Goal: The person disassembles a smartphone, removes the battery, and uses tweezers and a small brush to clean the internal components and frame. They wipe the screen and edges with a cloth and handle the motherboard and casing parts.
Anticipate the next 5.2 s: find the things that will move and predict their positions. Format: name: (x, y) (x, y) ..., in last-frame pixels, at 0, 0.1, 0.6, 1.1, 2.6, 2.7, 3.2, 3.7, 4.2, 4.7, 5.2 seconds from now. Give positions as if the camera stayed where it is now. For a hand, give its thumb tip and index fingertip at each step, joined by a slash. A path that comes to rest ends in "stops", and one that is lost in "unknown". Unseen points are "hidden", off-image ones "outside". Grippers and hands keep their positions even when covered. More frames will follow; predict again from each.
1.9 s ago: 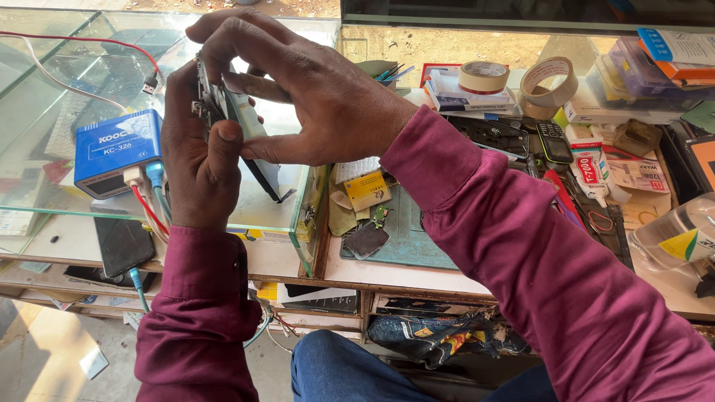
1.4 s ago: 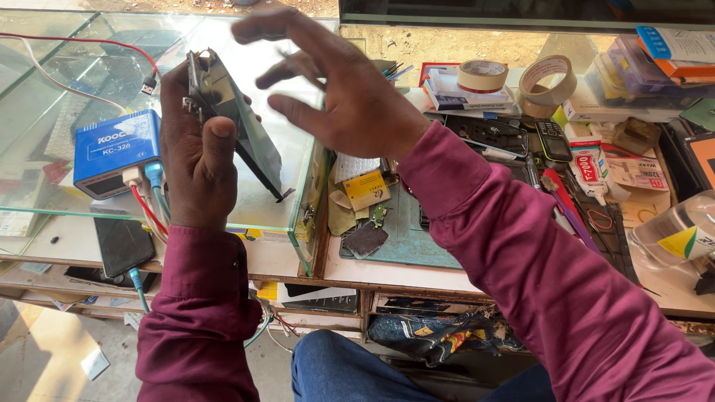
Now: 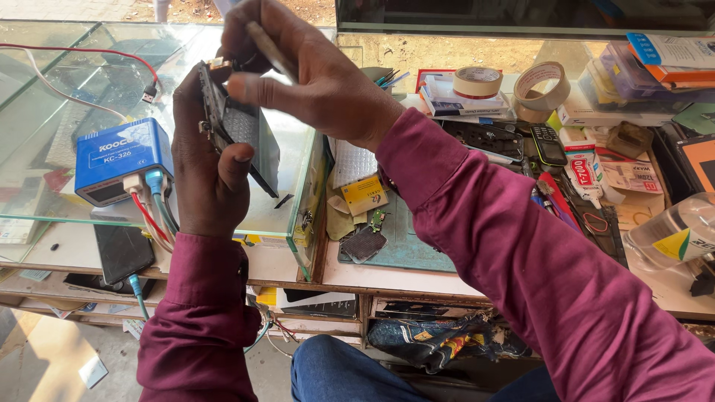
smartphone frame with silver inner plate: (213, 109) (214, 108) (217, 115) (213, 110) (203, 105) (205, 103) (207, 101) (168, 90) (153, 84) (157, 84) (188, 86)
phone display panel with flex cable: (250, 136) (255, 139) (264, 141) (264, 139) (272, 150) (276, 150) (274, 155) (243, 119) (222, 121) (233, 128) (240, 136)
metal blade tool with taped handle: (273, 51) (266, 54) (258, 65) (244, 80) (256, 86) (259, 86) (267, 87) (294, 82) (278, 132) (281, 146) (281, 119)
left hand: (243, 156)/(205, 72) (239, 157)/(206, 72) (237, 163)/(209, 73) (231, 157)/(207, 75) (232, 141)/(200, 78) (229, 142)/(201, 79) (223, 140)/(208, 80) (173, 130)/(184, 75) (134, 112)/(175, 69) (161, 115)/(170, 70) (169, 128)/(204, 83)
right hand: (232, 91)/(224, 37) (237, 115)/(220, 29) (244, 145)/(241, 109) (246, 143)/(232, 110) (243, 134)/(260, 87) (249, 135)/(258, 86) (251, 143)/(273, 96) (250, 151)/(234, 46) (253, 173)/(255, 135) (265, 170)/(273, 144) (247, 171)/(247, 131)

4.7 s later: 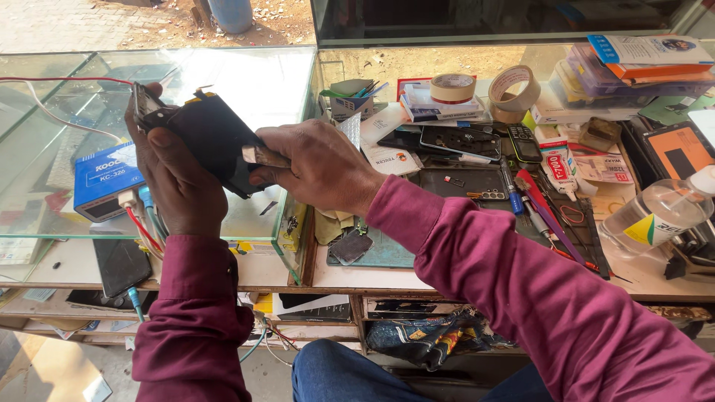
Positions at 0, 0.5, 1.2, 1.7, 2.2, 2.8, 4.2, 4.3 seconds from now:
smartphone frame with silver inner plate: (149, 107) (177, 107) (152, 113) (153, 115) (120, 129) (131, 168) (132, 158) (136, 163)
phone display panel with flex cable: (221, 143) (228, 150) (214, 167) (175, 139) (169, 159) (142, 233) (131, 221) (138, 210)
metal blade tool with taped handle: (267, 157) (265, 133) (216, 107) (210, 149) (222, 166) (211, 291) (249, 236) (251, 225)
left hand: (152, 135)/(161, 93) (160, 146)/(193, 103) (134, 153)/(167, 99) (134, 148)/(158, 93) (105, 174)/(109, 98) (26, 188)/(48, 89) (65, 194)/(90, 99) (74, 194)/(99, 101)
right hand: (254, 181)/(260, 156) (235, 183)/(234, 145) (173, 150)/(182, 129) (175, 157)/(193, 135) (198, 179)/(175, 135) (208, 264)/(176, 216) (197, 274)/(212, 207) (206, 246)/(215, 200)

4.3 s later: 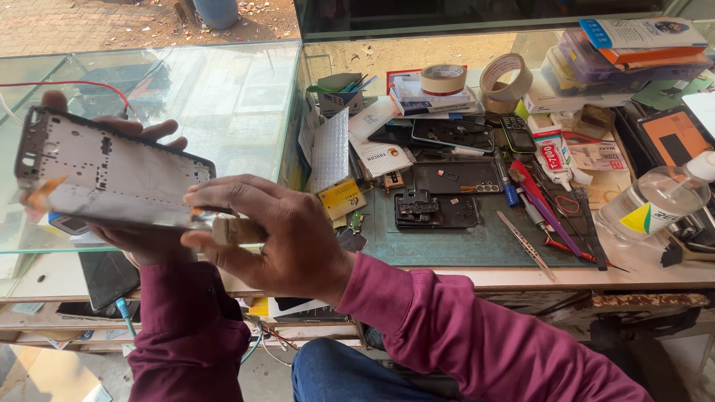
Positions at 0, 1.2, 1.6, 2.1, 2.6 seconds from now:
smartphone frame with silver inner plate: (114, 170) (403, 324) (419, 344) (421, 349) (422, 356)
phone display panel with flex cable: (117, 220) (429, 355) (458, 370) (452, 378) (453, 380)
metal blade tool with taped handle: (238, 230) (449, 327) (474, 360) (480, 362) (473, 370)
left hand: (47, 206)/(71, 105) (382, 353)/(419, 310) (397, 367)/(432, 324) (401, 370)/(434, 332) (401, 384)/(432, 341)
right hand: (191, 255)/(198, 206) (416, 347)/(416, 344) (436, 363)/(428, 356) (439, 363)/(429, 350) (434, 371)/(425, 365)

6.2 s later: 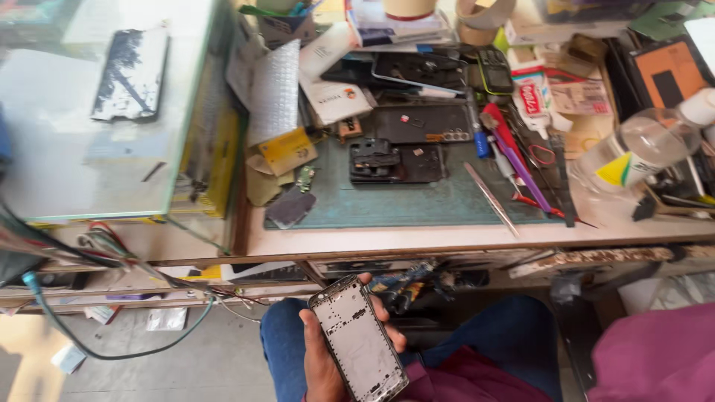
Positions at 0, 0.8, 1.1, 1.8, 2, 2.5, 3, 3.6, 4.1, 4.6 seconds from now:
smartphone frame with silver inner plate: (357, 341) (359, 300) (359, 306) (364, 313) (364, 313) (380, 323) (378, 330) (373, 332) (379, 338) (372, 342)
metal blade tool with taped handle: hidden (423, 391) (411, 388) (438, 369) (437, 383) (440, 381) (432, 385) (447, 370) (428, 398) outside
left hand: (295, 311)/(363, 275) (297, 285)/(357, 239) (303, 283)/(359, 245) (307, 278)/(370, 249) (305, 279)/(370, 249) (326, 278)/(387, 258) (327, 281)/(390, 266) (320, 283)/(383, 266) (333, 288)/(391, 275) (319, 290)/(383, 275)
right hand: outside (392, 379)/(386, 361) (393, 378)/(396, 366) (425, 362)/(403, 355) (414, 370)/(396, 354) (419, 388)/(410, 376) (410, 396)/(408, 380) (411, 386)/(414, 374) outside/(414, 386) outside/(415, 385)

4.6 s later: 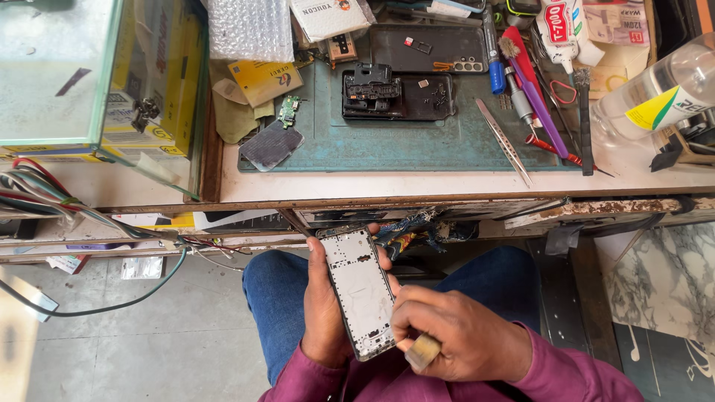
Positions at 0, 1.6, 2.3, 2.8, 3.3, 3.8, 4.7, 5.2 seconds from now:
smartphone frame with silver inner plate: (361, 293) (333, 303) (329, 304) (330, 298) stops
metal blade tool with taped handle: (423, 352) (33, 18) (60, 2) outside outside outside outside outside
left hand: (304, 241)/(373, 225) (277, 262)/(352, 237) (272, 264)/(346, 239) (276, 262)/(346, 237) (281, 259)/(349, 236) (281, 258)/(348, 234) (282, 260)/(351, 238) (284, 259)/(353, 239)
right hand: (403, 357)/(405, 334) (40, 37)/(32, 29) outside outside outside (91, 18)/outside unknown

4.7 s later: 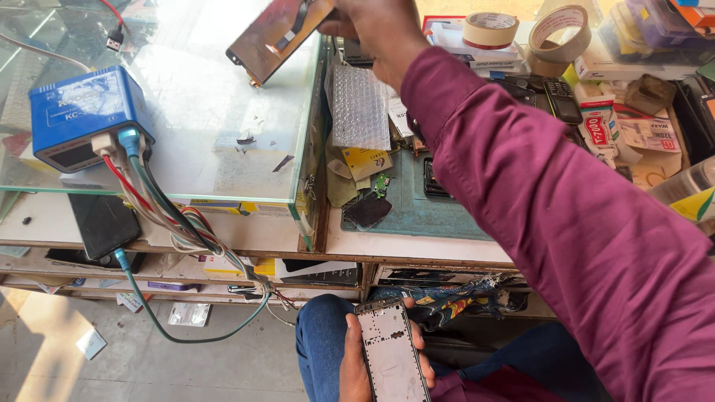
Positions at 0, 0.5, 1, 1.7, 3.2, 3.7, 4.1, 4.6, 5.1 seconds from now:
smartphone frame with silver inner plate: (392, 358) (391, 357) (390, 359) (402, 349) (422, 336) (432, 340) (430, 340) stops
metal blade tool with taped handle: (334, 38) (369, 22) (369, 40) (481, 286) outside outside outside (525, 387) (540, 373)
left hand: (345, 314)/(408, 300) (347, 314)/(411, 301) (344, 315)/(408, 302) (350, 302)/(415, 286) (365, 289)/(432, 267) (380, 294)/(439, 275) (381, 294)/(439, 276) (373, 293)/(437, 277) (369, 291)/(437, 276)

